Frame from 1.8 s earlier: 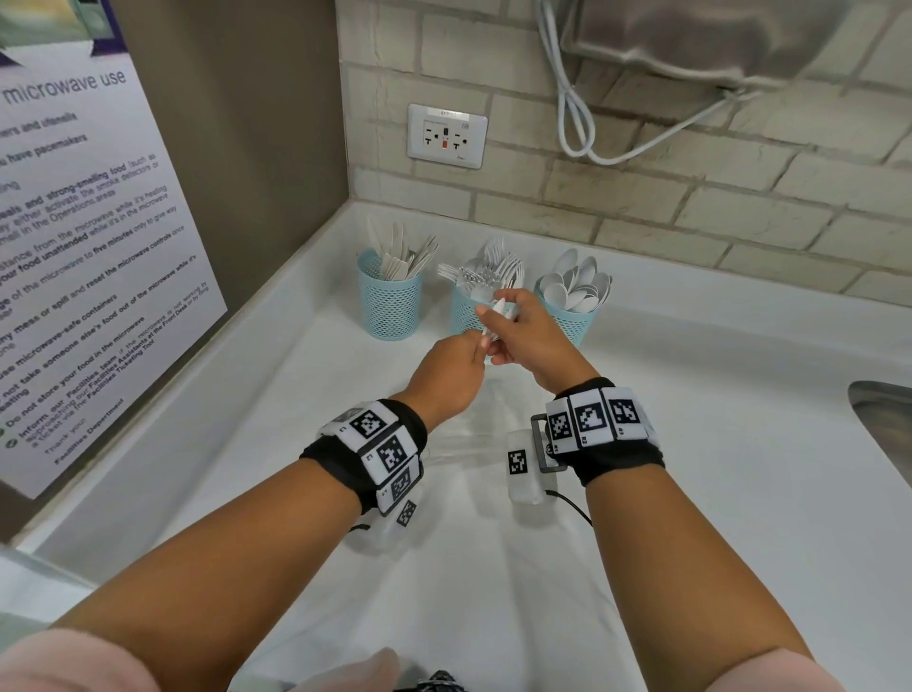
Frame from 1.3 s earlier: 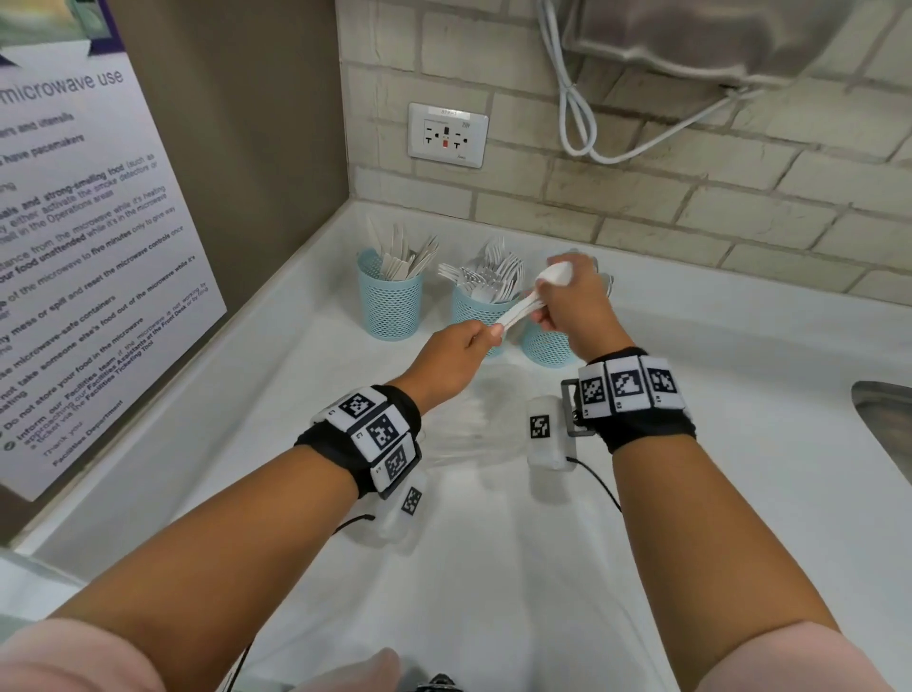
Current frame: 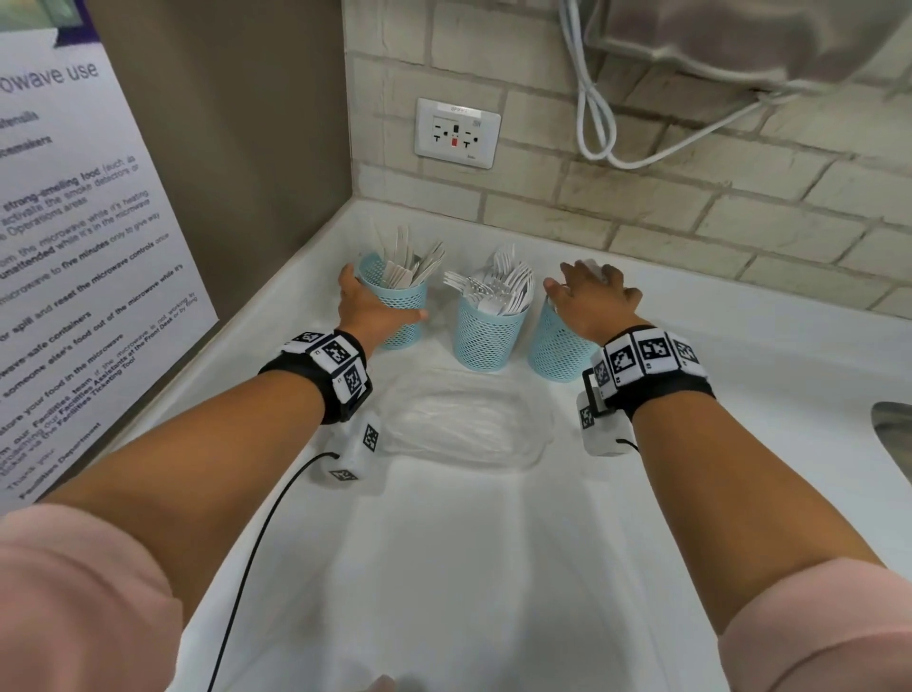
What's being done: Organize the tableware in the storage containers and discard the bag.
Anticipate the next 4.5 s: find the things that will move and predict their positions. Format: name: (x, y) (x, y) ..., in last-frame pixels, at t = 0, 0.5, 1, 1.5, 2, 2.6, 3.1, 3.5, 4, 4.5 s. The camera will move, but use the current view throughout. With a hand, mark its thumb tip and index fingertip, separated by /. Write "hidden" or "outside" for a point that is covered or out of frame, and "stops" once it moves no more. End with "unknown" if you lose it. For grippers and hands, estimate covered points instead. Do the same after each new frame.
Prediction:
bunch of white plastic knives: (403, 263) (398, 263) (368, 255) (386, 247) (377, 253) (379, 259) (374, 257) (375, 280) (380, 273) (393, 259)
bunch of white plastic spoons: (591, 271) (591, 293) stops
left hand: (428, 314)/(348, 268) (407, 302)/(357, 262) (356, 262)/(383, 279) (408, 327)/(377, 284) (415, 307)/(380, 290) (404, 318)/(372, 283) (406, 318)/(373, 289) (409, 315)/(376, 287) (416, 315)/(379, 291) (424, 325)/(395, 314)
right hand: (550, 281)/(563, 274) (396, 297)/(406, 273) (335, 269)/(416, 226) (366, 255)/(384, 229) (344, 255)/(409, 215) (364, 251)/(426, 205) (355, 242)/(378, 229) (365, 237)/(395, 189) (384, 217)/(399, 180) (500, 206)/(525, 198)

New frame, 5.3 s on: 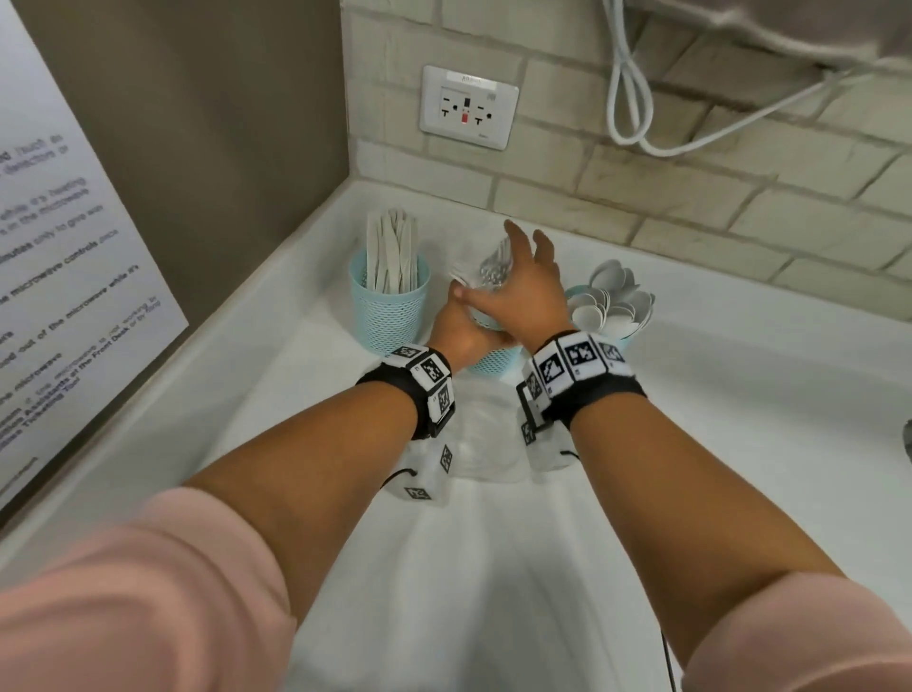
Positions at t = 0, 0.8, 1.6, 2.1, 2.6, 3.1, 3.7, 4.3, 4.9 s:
bunch of white plastic forks: (490, 271) (494, 272) (501, 272) (488, 269) (491, 278) (513, 278) stops
bunch of white plastic spoons: (613, 300) (613, 300) (613, 300) (613, 300) (613, 300) (607, 295) (601, 289) (590, 288) (587, 288)
left hand: (503, 318)/(485, 297) (516, 338)/(474, 282) (517, 344)/(474, 283) (513, 347)/(471, 285) (509, 348)/(469, 283) (513, 358)/(474, 318) (607, 378)/(555, 326) (611, 359)/(562, 303) (604, 357)/(566, 304)
right hand: (459, 287)/(512, 222) (470, 262)/(506, 213) (494, 248)/(505, 233) (467, 254)/(488, 241) (487, 239)/(490, 212) (577, 189)/(586, 180) (581, 267)/(610, 240) (565, 275)/(593, 244) (573, 270)/(583, 275)

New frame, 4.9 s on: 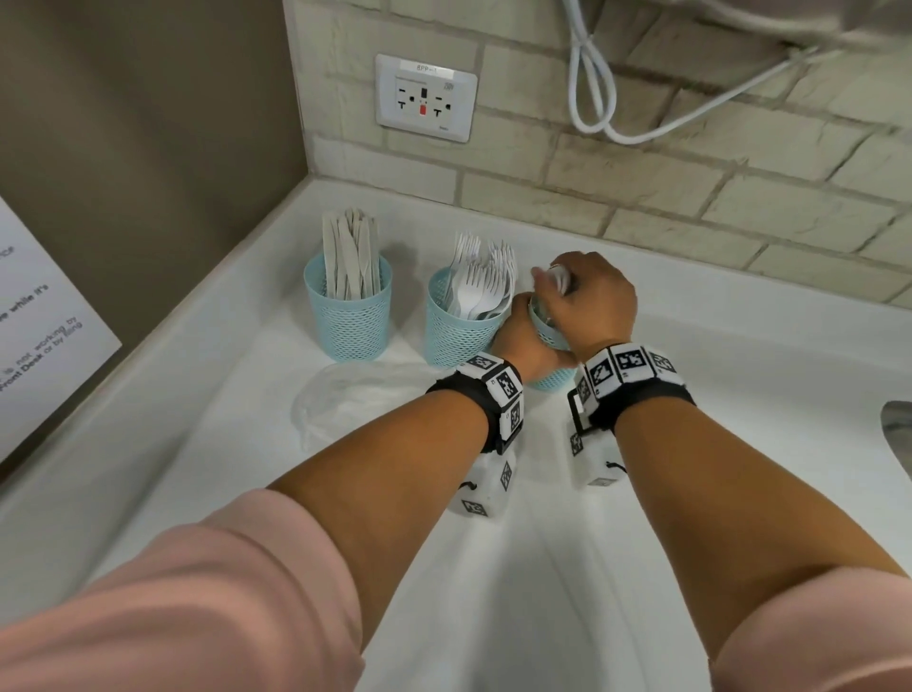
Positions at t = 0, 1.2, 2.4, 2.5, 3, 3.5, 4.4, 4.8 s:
bunch of white plastic spoons: (557, 284) (552, 276) (578, 289) (575, 291) (585, 306) stops
clear plastic bag: (356, 404) (356, 404) (356, 404) (356, 404) (424, 421) (410, 426) (442, 412) (436, 426)
left hand: (578, 354)/(538, 301) (573, 360)/(531, 300) (562, 361)/(525, 325) (553, 357)/(524, 336) (357, 334)/(301, 334) (388, 342)/(350, 347) (411, 330)/(423, 374) (422, 341)/(424, 359)
right hand: (540, 267)/(553, 271) (539, 267)/(547, 266) (591, 221)/(608, 200) (596, 209)/(602, 192) (461, 341)/(490, 359) (414, 349)/(413, 372) (477, 338)/(435, 369) (436, 346)/(415, 362)

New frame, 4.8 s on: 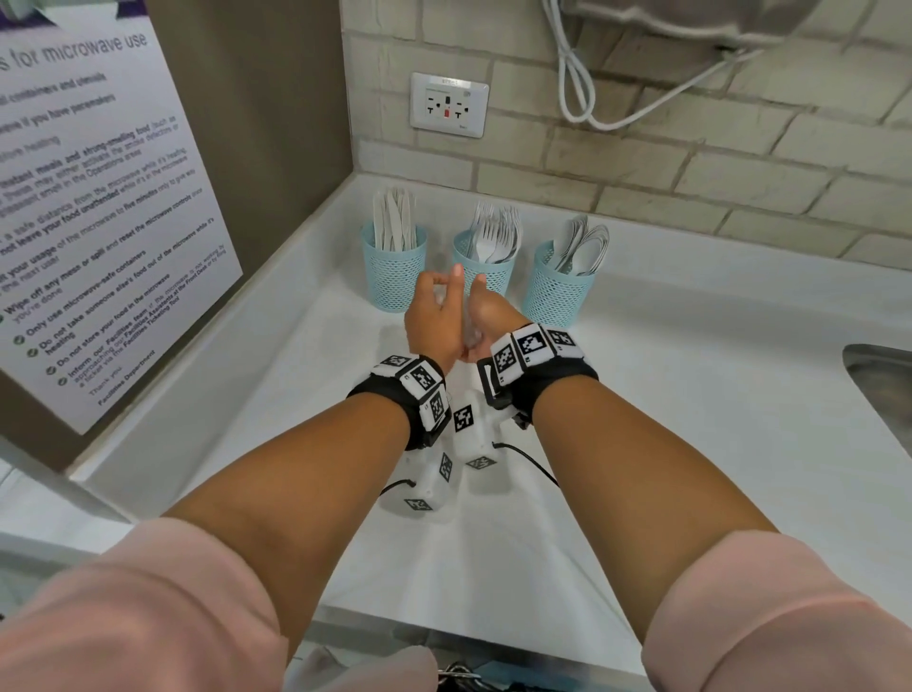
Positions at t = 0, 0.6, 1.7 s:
clear plastic bag: (469, 325) (468, 331) (473, 287)
left hand: (457, 265)/(457, 286) (453, 270)/(451, 307) (448, 249)/(481, 287)
right hand: (466, 276)/(448, 298) (471, 255)/(453, 286) (497, 241)/(440, 280)

